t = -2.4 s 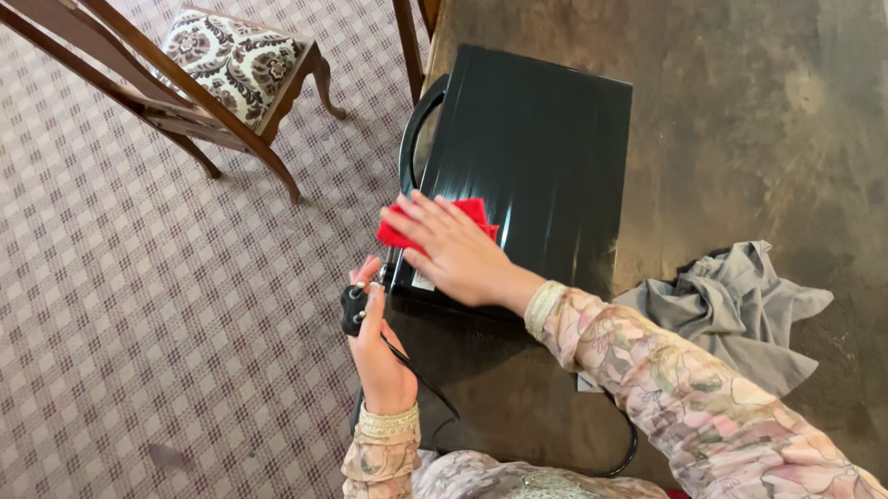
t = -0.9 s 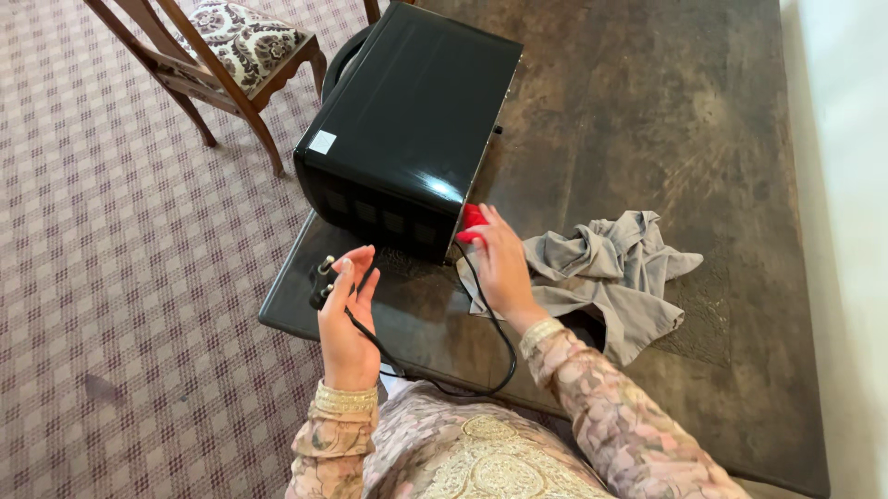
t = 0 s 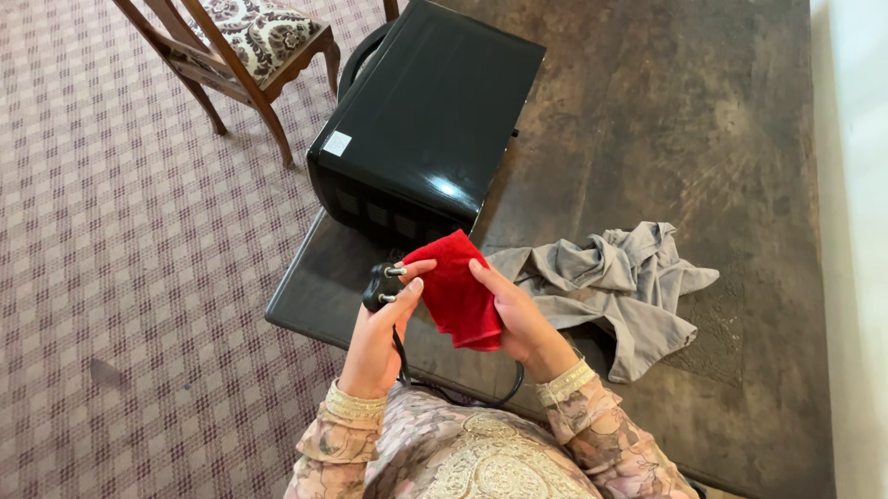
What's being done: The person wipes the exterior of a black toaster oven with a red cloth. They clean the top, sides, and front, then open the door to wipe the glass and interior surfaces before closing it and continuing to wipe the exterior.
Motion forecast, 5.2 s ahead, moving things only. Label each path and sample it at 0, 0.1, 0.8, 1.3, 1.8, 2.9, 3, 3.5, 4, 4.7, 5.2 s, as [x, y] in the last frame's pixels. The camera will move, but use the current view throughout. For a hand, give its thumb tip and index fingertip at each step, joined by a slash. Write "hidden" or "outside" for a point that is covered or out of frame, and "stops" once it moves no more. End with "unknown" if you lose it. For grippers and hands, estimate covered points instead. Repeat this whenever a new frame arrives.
red cloth: [455, 291] [453, 288] [412, 307] [425, 342] [487, 324] [636, 280] [643, 271] [576, 325] [624, 280] [531, 309] [470, 328]
black power cord with plug: [382, 287] [386, 287] [361, 321] [385, 331] [401, 316] [518, 307] [531, 302] [517, 285] [513, 300] stops
left hand: [413, 284]/[423, 265] [417, 286]/[423, 265] [393, 315]/[399, 297] [419, 337]/[425, 320] [436, 308]/[418, 290] [507, 300]/[512, 320] [525, 312]/[527, 325] [504, 288]/[514, 294] [498, 273]/[506, 274] [504, 299]/[505, 307] [428, 301]/[441, 316]
right hand: [479, 262]/[449, 262] [475, 262]/[451, 254] [480, 247]/[451, 222] [427, 340]/[429, 311] [501, 310]/[494, 286] [653, 260]/[662, 250] [661, 249]/[672, 239] [588, 298]/[600, 265] [635, 255]/[642, 251] [539, 293]/[529, 284] [468, 318]/[461, 312]

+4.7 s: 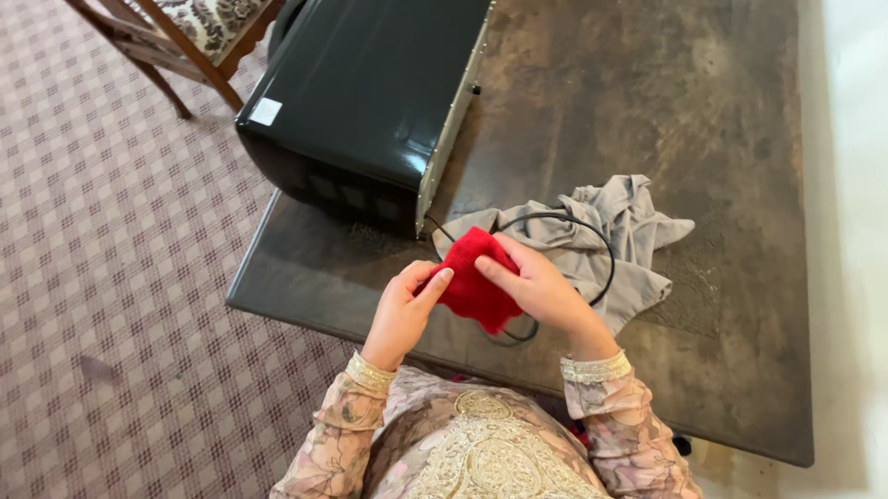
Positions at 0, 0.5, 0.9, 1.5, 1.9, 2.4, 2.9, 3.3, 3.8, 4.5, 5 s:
red cloth: [476, 283] [412, 307] [390, 300] [287, 251] [313, 229] [332, 168] [340, 149] [377, 122] [442, 57] [370, 27] [392, 67]
left hand: [447, 275]/[450, 282] [366, 282]/[383, 297] [338, 256]/[344, 234] [262, 201]/[309, 186] [256, 202]/[296, 209] [177, 118]/[218, 134] [221, 129]/[249, 154] [265, 50]/[292, 67] [270, 21]/[301, 32] [236, 18]/[262, 24] [242, 46]/[268, 55]
right hand: [479, 266]/[473, 257] [407, 298]/[404, 292] [369, 270]/[373, 267] [320, 219]/[318, 218] [355, 195]/[354, 192] [340, 154]/[375, 146] [312, 150]/[355, 140] [356, 114]/[395, 89] [423, 45]/[455, 27] [337, 18]/outside [372, 61]/[395, 33]

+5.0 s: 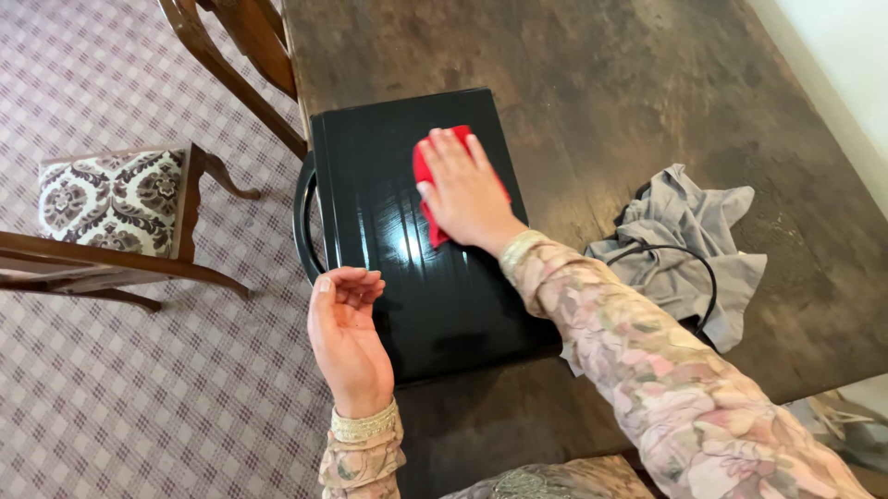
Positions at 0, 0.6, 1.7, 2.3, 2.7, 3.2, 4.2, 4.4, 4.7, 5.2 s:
red cloth: [444, 180] [457, 277] [402, 155] [446, 186] [466, 235] [491, 306] [399, 382] [436, 373] [525, 364] [422, 385]
left hand: [322, 285]/[355, 274] [317, 308]/[344, 295] [332, 274]/[356, 266] [406, 321]/[428, 319] [397, 390]/[421, 392] [392, 438]/[414, 440] [339, 479]/[357, 470] [330, 477]/[345, 470] [335, 498]/[346, 496] outside
right hand: [422, 187]/[426, 143] [419, 295]/[424, 236] [367, 157]/[377, 112] [409, 180]/[446, 141] [431, 229]/[471, 190] [458, 297]/[499, 258] [385, 404]/[347, 391] [434, 401]/[387, 400] [518, 380]/[478, 383] [421, 401]/[377, 404]

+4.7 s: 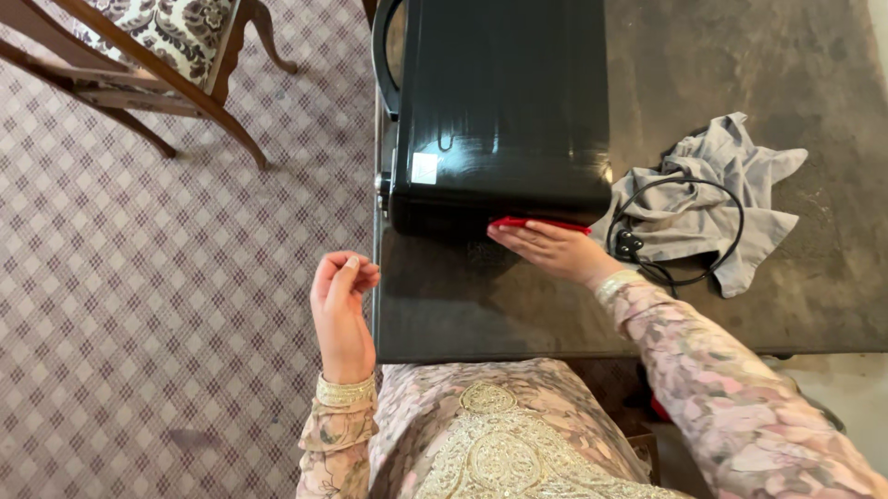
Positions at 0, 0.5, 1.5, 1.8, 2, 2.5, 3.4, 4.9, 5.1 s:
red cloth: [538, 225] [439, 221] [465, 232] [531, 244] [581, 248] [596, 297] [620, 254] [588, 390] [568, 410]
left hand: [349, 262]/[358, 263] [369, 296]/[378, 299] [424, 361]/[430, 362] [444, 369]/[452, 372] [472, 377]/[480, 378] [523, 388]/[532, 390] [531, 386]/[540, 386] [552, 402]/[554, 409] [541, 400]/[543, 417]
right hand: [527, 242]/[491, 231] [434, 239]/[395, 223] [474, 247]/[438, 238] [541, 263]/[511, 248] [573, 270]/[552, 254] [613, 318]/[592, 297] [600, 276]/[574, 260] [614, 339]/[601, 320] [627, 355]/[618, 341]

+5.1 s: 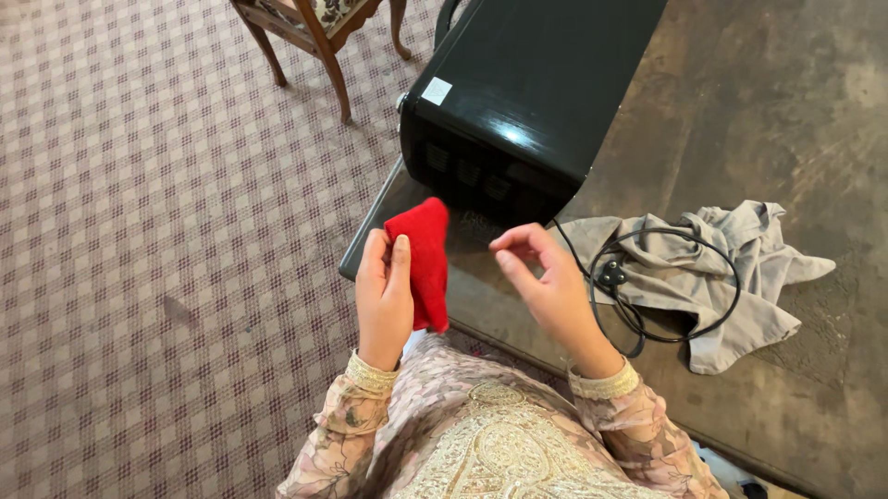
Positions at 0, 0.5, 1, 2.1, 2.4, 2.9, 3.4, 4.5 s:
red cloth: [423, 261] [436, 257] [466, 288] [485, 255] [483, 256] [473, 256] [476, 258] [469, 252]
left hand: [404, 237]/[402, 258] [411, 239]/[417, 251] [450, 261]/[455, 246] [406, 252]/[397, 254] [385, 248]/[378, 230] [387, 243]/[376, 239] [389, 245]/[377, 246] [368, 265]/[365, 255]
right hand: [499, 258]/[499, 248] [467, 291]/[465, 271] [485, 271]/[478, 266] [583, 232]/[573, 227] [594, 226]/[601, 217] [583, 227]/[590, 233] [581, 229]/[581, 240] [569, 246]/[574, 225]

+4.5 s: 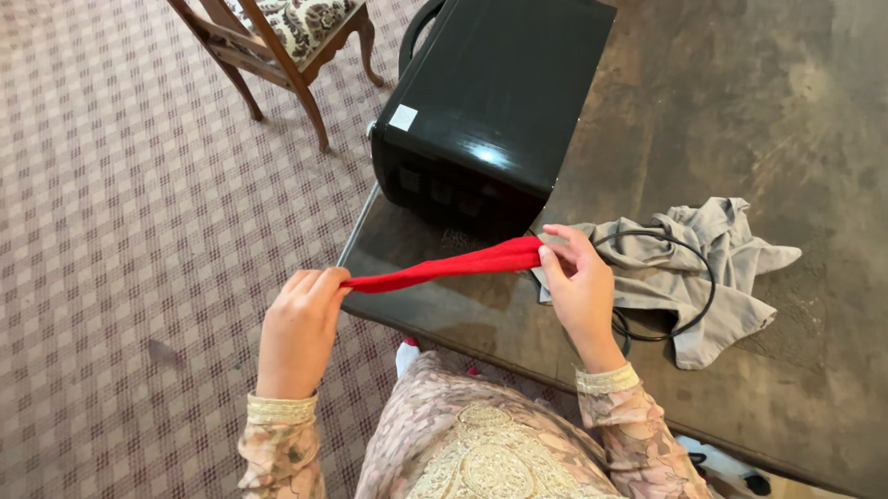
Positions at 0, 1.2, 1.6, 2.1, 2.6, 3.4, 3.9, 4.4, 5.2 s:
red cloth: [447, 266] [436, 268] [427, 271] [429, 266] [437, 278] [419, 290] [368, 264] [229, 211] [87, 162]
left hand: [347, 286]/[344, 277] [329, 283]/[319, 268] [316, 281]/[318, 267] [309, 304]/[313, 286] [368, 301]/[354, 293] [318, 296]/[336, 307] [282, 274]/[267, 292] [137, 253]/[127, 251] outside
right hand: [545, 253]/[548, 233] [529, 259]/[518, 254] [530, 248]/[540, 236] [521, 223]/[543, 228] [493, 268]/[485, 241] [469, 221]/[464, 229] [433, 198]/[428, 204] [298, 145]/[297, 149] [156, 99]/[157, 104]

